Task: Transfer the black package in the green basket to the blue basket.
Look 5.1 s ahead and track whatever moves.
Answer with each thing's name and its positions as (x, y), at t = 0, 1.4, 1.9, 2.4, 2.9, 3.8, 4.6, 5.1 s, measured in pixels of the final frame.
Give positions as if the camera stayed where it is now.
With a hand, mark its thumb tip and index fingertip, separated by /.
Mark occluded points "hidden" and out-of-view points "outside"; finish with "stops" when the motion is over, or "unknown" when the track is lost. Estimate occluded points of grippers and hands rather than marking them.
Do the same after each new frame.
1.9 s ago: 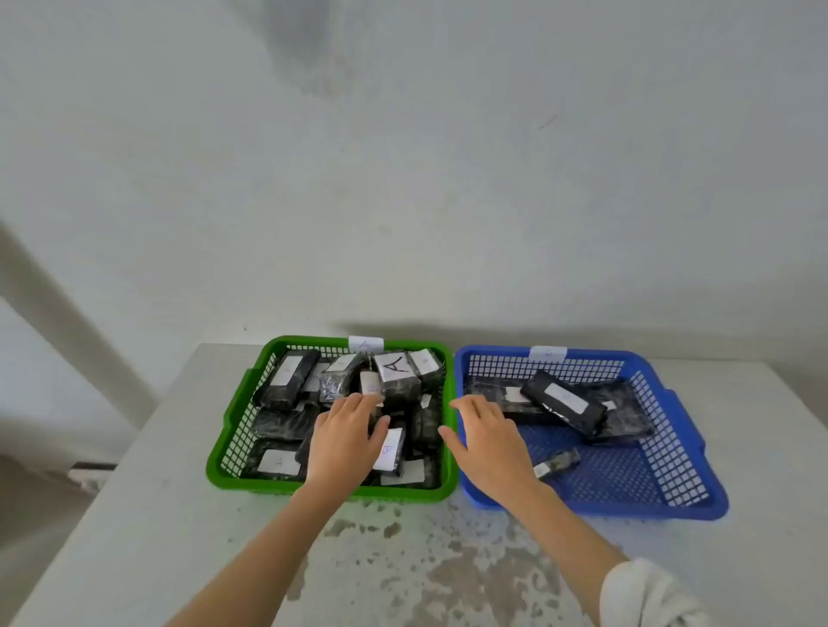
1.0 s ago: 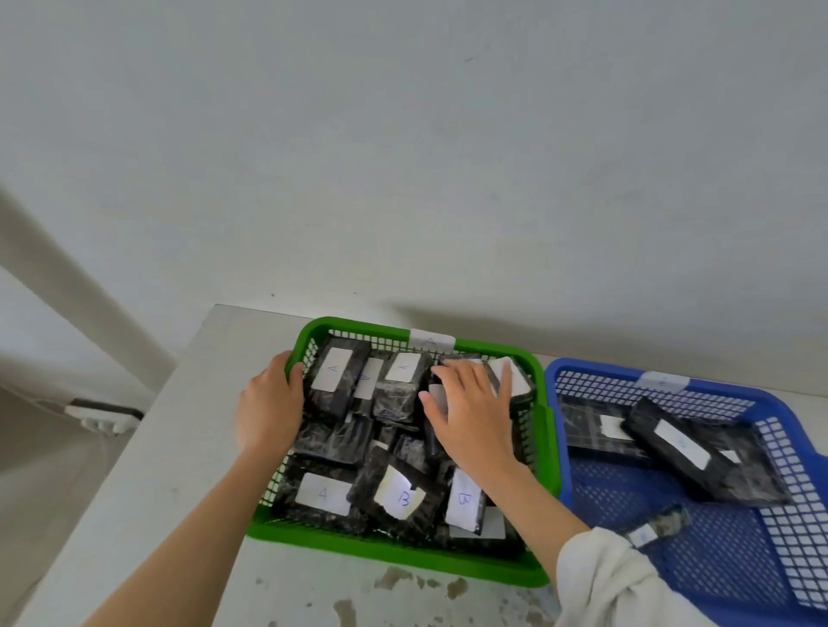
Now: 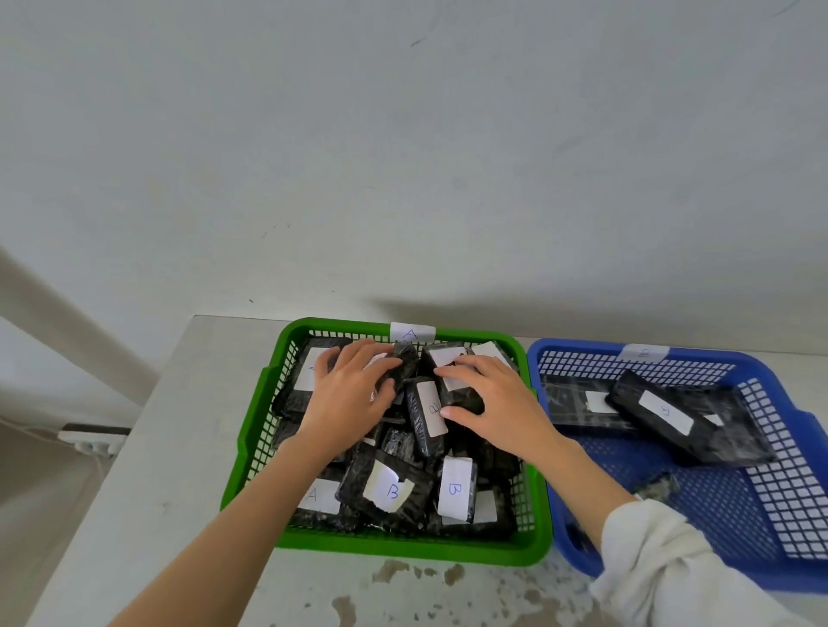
narrow black package labeled B: (427, 416) (604, 421) (600, 395) (581, 385) (575, 381) (561, 392) stops
small black package labeled B: (490, 357) (668, 464) (664, 412) (663, 410) (653, 411) (589, 384) stops
left hand: (392, 374)/(400, 354) (584, 411)/(580, 421) (607, 402)/(580, 367) (581, 392)/(557, 363) (575, 386)/(560, 369) (544, 383)/(516, 362) (463, 430)/(456, 419) (386, 507)/(381, 446)
right hand: (440, 404)/(435, 364) (672, 468)/(677, 438) (674, 416)/(676, 388) (676, 414)/(677, 384) (660, 416)/(662, 384) (578, 395)/(590, 362) (518, 454)/(509, 427) (436, 524)/(446, 463)

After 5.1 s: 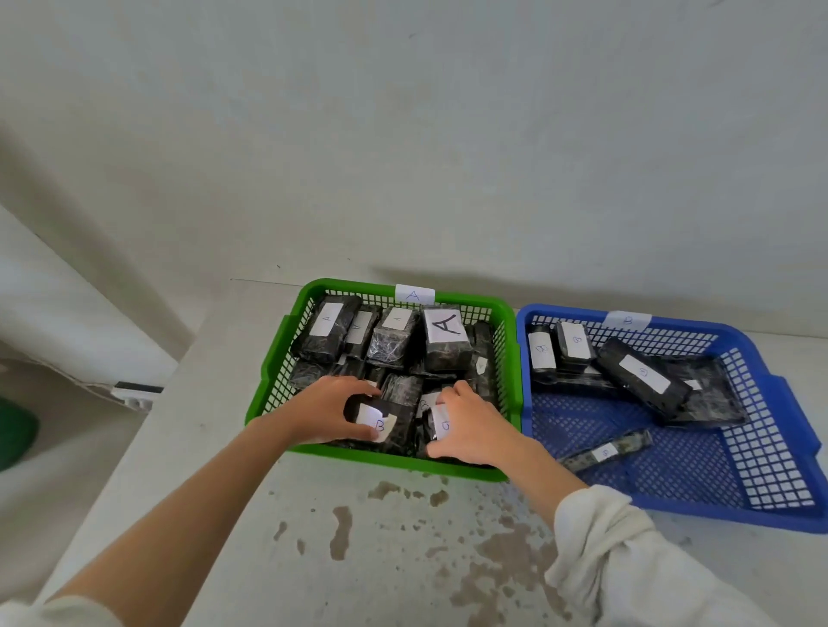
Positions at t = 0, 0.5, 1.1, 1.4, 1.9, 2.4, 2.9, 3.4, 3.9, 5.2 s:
wide black package with torn B label: (378, 423) (385, 427) (541, 362) (613, 354) (670, 397) (648, 398) (629, 398) (588, 366) (590, 365) (615, 351)
small black block package labeled B: (440, 423) (511, 359) (635, 365) (708, 374) (704, 379) (720, 370) (694, 369) (689, 378) (687, 363) (673, 350)
long black box package labeled B: (642, 378) (642, 378) (642, 378) (642, 378) (642, 378) (642, 378) (642, 378) (625, 376) (613, 380) (613, 380)
left hand: (380, 430)/(381, 385) (396, 430)/(397, 398) (548, 349)/(521, 338) (619, 344)/(595, 333) (672, 385)/(663, 389) (649, 382)/(645, 385) (634, 384)/(616, 388) (594, 345)/(582, 353) (595, 344)/(582, 348) (614, 329)/(581, 329)
right hand: (423, 449)/(437, 404) (492, 365)/(505, 332) (623, 366)/(656, 337) (695, 378)/(733, 357) (696, 381)/(706, 361) (709, 384)/(715, 356) (687, 385)/(686, 357) (620, 410)/(623, 366) (638, 381)/(639, 358) (661, 346)/(655, 338)

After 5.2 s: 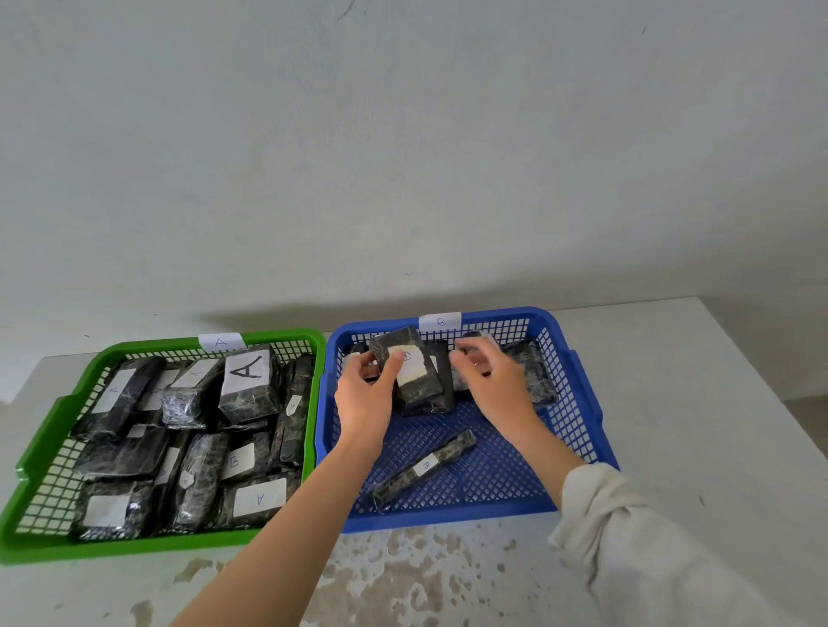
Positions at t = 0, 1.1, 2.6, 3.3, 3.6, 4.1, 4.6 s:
wide black package with torn B label: (406, 367) (424, 360) stops
small black block package labeled B: (471, 352) (488, 350) (461, 349) (454, 351) stops
flat black package labeled B: (243, 459) (243, 459) (243, 459) (243, 459) (245, 468) (221, 424) (84, 448)
left hand: (397, 345)/(376, 349) (334, 378)/(322, 358) (328, 380)/(318, 360) (179, 490)/(179, 454) (170, 505)/(183, 462) (166, 451)/(176, 423) (74, 455)/(78, 449)
right hand: (451, 352)/(454, 343) (427, 356)/(449, 365) (425, 367)/(439, 351) (242, 460)/(238, 434) (246, 473)/(248, 432) (204, 421)/(219, 405) (96, 440)/(120, 419)

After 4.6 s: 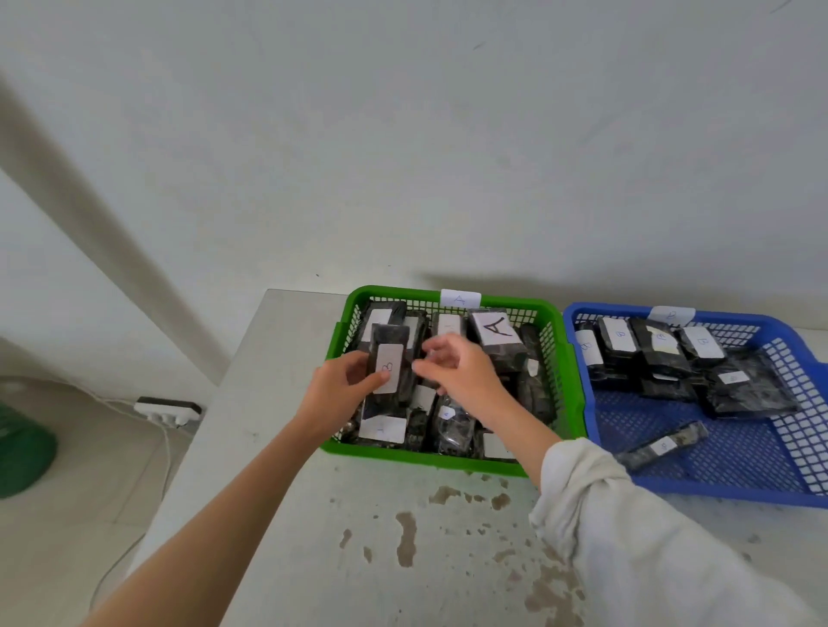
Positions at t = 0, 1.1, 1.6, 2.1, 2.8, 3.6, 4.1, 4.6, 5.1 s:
flat black package labeled B: (388, 367) (371, 328) (349, 319) (383, 322) (411, 325) (392, 332) (484, 344) (642, 375) (716, 354)
wide black package labeled A: (383, 427) (439, 418) (420, 429) stops
thick shiny black package: (448, 328) (448, 328) (447, 337) (488, 302) (537, 330) (543, 334) stops
flat black package labeled B: hidden hidden hidden (446, 351) (446, 351) (453, 331) (546, 326) (762, 405) (731, 381)
left hand: (390, 370)/(387, 367) (374, 327)/(367, 333) (350, 318)/(344, 324) (385, 320)/(378, 324) (415, 321)/(408, 325) (393, 326)/(390, 333) (487, 334)/(482, 341) (649, 376)/(633, 367) (720, 357)/(702, 341)
right hand: (411, 361)/(419, 348) (449, 393)/(442, 387) (438, 366)/(427, 327) (481, 315)/(492, 285) (522, 356)/(528, 333) (457, 342)/(459, 328) (569, 327)/(568, 320) (795, 380)/(806, 369) (751, 348)/(749, 318)

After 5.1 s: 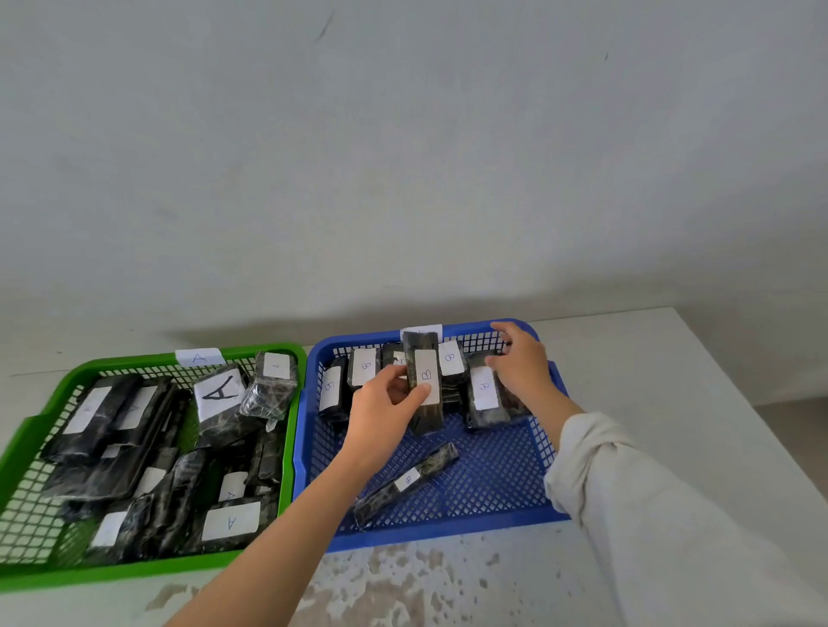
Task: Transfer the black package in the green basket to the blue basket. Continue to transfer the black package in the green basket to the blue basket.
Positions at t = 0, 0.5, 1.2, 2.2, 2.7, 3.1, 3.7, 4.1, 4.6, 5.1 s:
thin stick-shaped black package: (406, 481) (406, 481) (406, 481) (406, 481) (406, 481) (402, 486) (400, 501) (388, 482) (385, 457) (388, 446)
flat black package labeled B: (424, 379) (433, 377) (446, 379) (500, 357) (505, 377) stops
left hand: (425, 381)/(414, 366) (437, 376)/(430, 367) (447, 379)/(427, 360) (422, 408)/(408, 362) (333, 444)/(312, 397) (314, 451)/(289, 428) (242, 478)/(244, 451) (197, 483)/(205, 459) (311, 453)/(281, 469) (311, 451)/(279, 474)
right hand: (491, 355)/(492, 325) (468, 402)/(482, 369) (484, 376)/(475, 361) (494, 395)/(497, 353) (394, 436)/(389, 409) (326, 521)/(355, 532) (380, 503)/(372, 491) (361, 497)/(364, 473) (363, 457)/(357, 443) (371, 445)/(362, 429)

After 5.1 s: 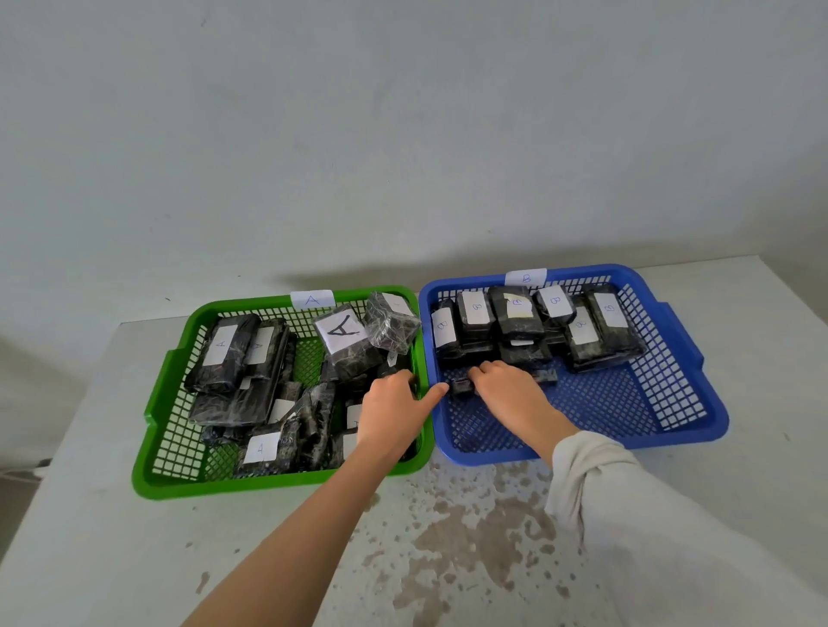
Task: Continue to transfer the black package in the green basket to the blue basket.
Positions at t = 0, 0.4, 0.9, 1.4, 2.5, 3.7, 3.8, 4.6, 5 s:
wide black package labeled A: (268, 449) (268, 449) (269, 445) (272, 460) (294, 402) (297, 355) (293, 353) (294, 353) hidden
flat shiny black package labeled B: hidden hidden hidden (308, 376) (354, 356) (344, 357) (330, 357) (144, 369) (151, 363)
left hand: (444, 379)/(413, 400) (357, 384)/(350, 370) (264, 443)/(260, 421) (271, 463)/(261, 444) (277, 420)/(269, 419) (287, 350)/(283, 348) (285, 340)/(279, 346) (146, 361)/(141, 360) (151, 354)/(148, 357)
right hand: (484, 380)/(471, 366) (426, 363)/(428, 359) (294, 407)/(314, 406) (334, 356)/(334, 369) (374, 305)/(373, 327) (359, 310)/(362, 333) (343, 312)/(344, 331) (219, 367)/(258, 349) (236, 339)/(250, 335)

